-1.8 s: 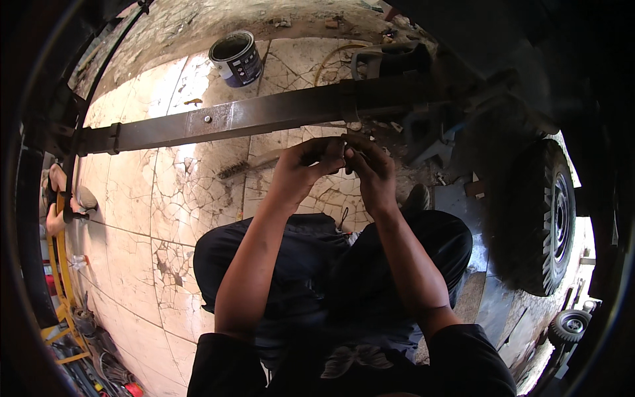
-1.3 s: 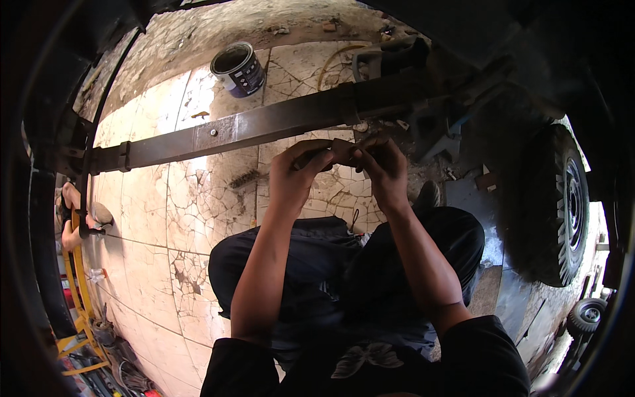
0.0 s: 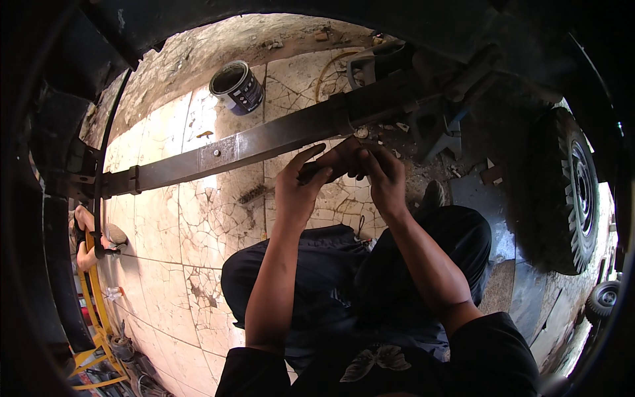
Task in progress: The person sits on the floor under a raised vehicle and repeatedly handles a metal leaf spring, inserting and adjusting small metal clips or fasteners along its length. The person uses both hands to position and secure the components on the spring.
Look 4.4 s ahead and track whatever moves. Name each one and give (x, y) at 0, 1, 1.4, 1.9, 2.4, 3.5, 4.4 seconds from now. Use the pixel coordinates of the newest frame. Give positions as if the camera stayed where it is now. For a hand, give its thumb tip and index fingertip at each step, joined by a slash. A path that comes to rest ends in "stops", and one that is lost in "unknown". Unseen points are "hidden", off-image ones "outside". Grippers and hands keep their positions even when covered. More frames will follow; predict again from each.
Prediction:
small brown piece of sandpaper: (337, 159) (334, 164) (336, 162) (354, 161) (359, 158) (341, 88) (349, 102)
left hand: (330, 168)/(324, 146) (321, 168)/(317, 149) (329, 163)/(326, 151) (351, 172)/(355, 157) (351, 183)/(352, 147) (308, 137)/(298, 118) (310, 141)/(292, 112)
right hand: (361, 151)/(352, 151) (349, 170)/(347, 164) (345, 164)/(345, 155) (361, 158)/(354, 152) (367, 157)/(357, 147) (345, 96)/(346, 96) (349, 104)/(348, 100)

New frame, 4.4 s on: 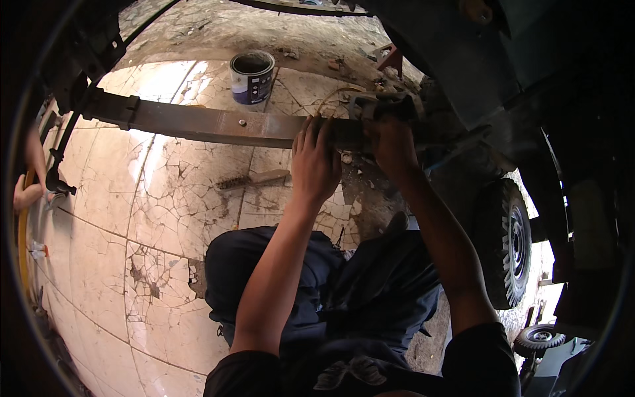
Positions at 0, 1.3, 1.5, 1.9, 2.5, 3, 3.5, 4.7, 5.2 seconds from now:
right hand: (368, 131)/(368, 127) (340, 128)/(358, 115) (337, 135)/(357, 116) (342, 129)/(362, 115) (349, 135)/(367, 111) (351, 146)/(367, 110) (349, 147)/(368, 108) (347, 142)/(368, 104) (346, 137)/(359, 104)

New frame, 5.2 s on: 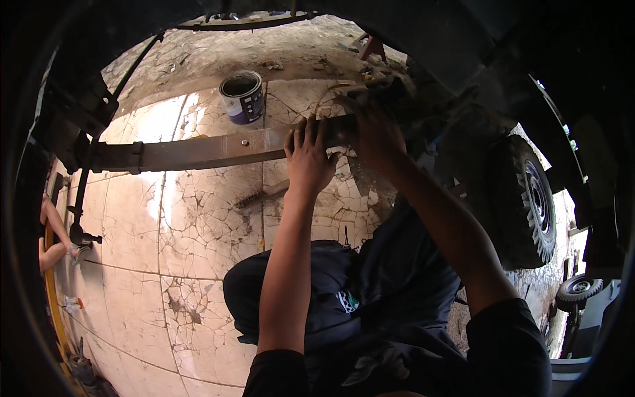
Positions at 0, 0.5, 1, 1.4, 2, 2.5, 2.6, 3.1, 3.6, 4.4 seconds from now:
small brown piece of sandpaper: hidden hidden hidden hidden (342, 110) (340, 127) (343, 137) (337, 112) (358, 114) (362, 113)
left hand: (340, 152)/(323, 116) (342, 152)/(325, 115) (346, 155)/(329, 116) (343, 155)/(325, 117) (343, 154)/(323, 115) (343, 145)/(335, 132) (339, 141)/(335, 133) (336, 122)/(334, 117) (358, 137)/(363, 114) (386, 146)/(368, 112)
right hand: (343, 133)/(347, 97) (345, 142)/(356, 104) (354, 125)/(359, 93) (351, 126)/(354, 100) (354, 113)/(356, 109) (354, 141)/(354, 137) (349, 144)/(348, 138) (409, 116)/(404, 111) (409, 117)/(396, 113) (420, 124)/(424, 127)

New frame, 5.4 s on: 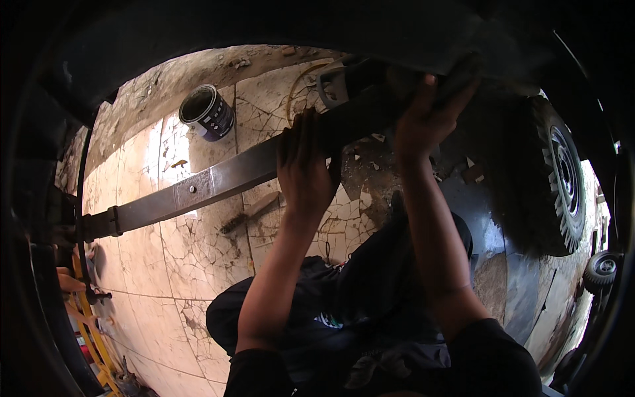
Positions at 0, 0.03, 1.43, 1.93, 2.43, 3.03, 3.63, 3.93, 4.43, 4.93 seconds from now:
left hand: (332, 145)/(313, 111) (332, 142)/(314, 107) (332, 140)/(313, 107) (336, 142)/(315, 105) (333, 140)/(318, 103) (327, 134)/(312, 103) (329, 139)/(311, 108) (333, 147)/(317, 116) (333, 158)/(310, 112) (344, 162)/(313, 106)
right hand: (425, 72)/(478, 72) (425, 73)/(479, 72) (424, 72)/(471, 70) (423, 71)/(470, 70) (418, 70)/(466, 68) (414, 70)/(466, 67) (416, 68)/(465, 68) (415, 72)/(457, 67) (417, 73)/(464, 71) (414, 71)/(459, 68)

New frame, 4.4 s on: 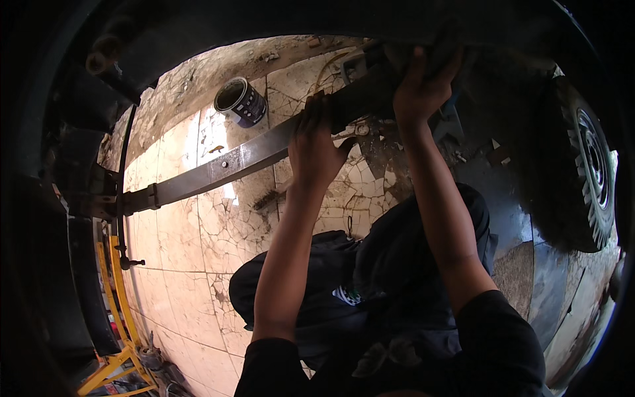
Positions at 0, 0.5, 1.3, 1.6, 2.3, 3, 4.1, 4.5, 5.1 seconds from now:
small brown piece of sandpaper: hidden (319, 94) (319, 101) (323, 102) (321, 95) (324, 123) (300, 102) hidden hidden
left hand: (351, 135)/(326, 94) (360, 138)/(327, 88) (359, 141)/(326, 95) (355, 129)/(329, 100) (352, 131)/(327, 91) (339, 157)/(335, 124) (337, 142)/(305, 99) (338, 143)/(312, 99) (343, 154)/(322, 111)
right hand: (414, 48)/(462, 42) (410, 46)/(458, 40) (413, 47)/(455, 42) (414, 47)/(460, 42) (416, 48)/(459, 39) (416, 47)/(460, 39) (426, 43)/(474, 42) stops

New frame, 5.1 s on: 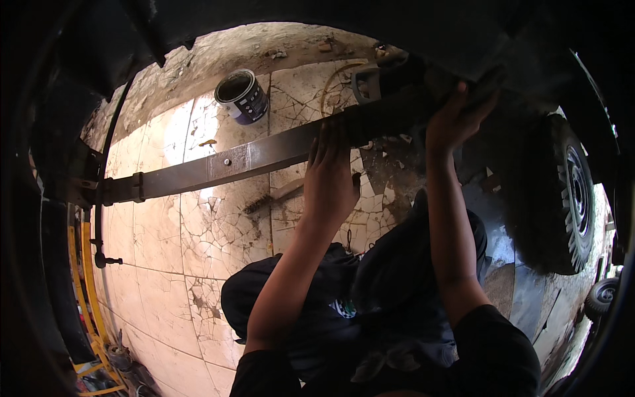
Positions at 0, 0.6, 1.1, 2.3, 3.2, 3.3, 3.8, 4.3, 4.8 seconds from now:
left hand: (353, 168)/(342, 121) (359, 152)/(338, 109) (356, 151)/(336, 107) (370, 172)/(338, 121) (358, 177)/(333, 129) (354, 173)/(328, 127) (330, 170)/(299, 130) (317, 168)/(282, 128) (293, 179)/(287, 145)

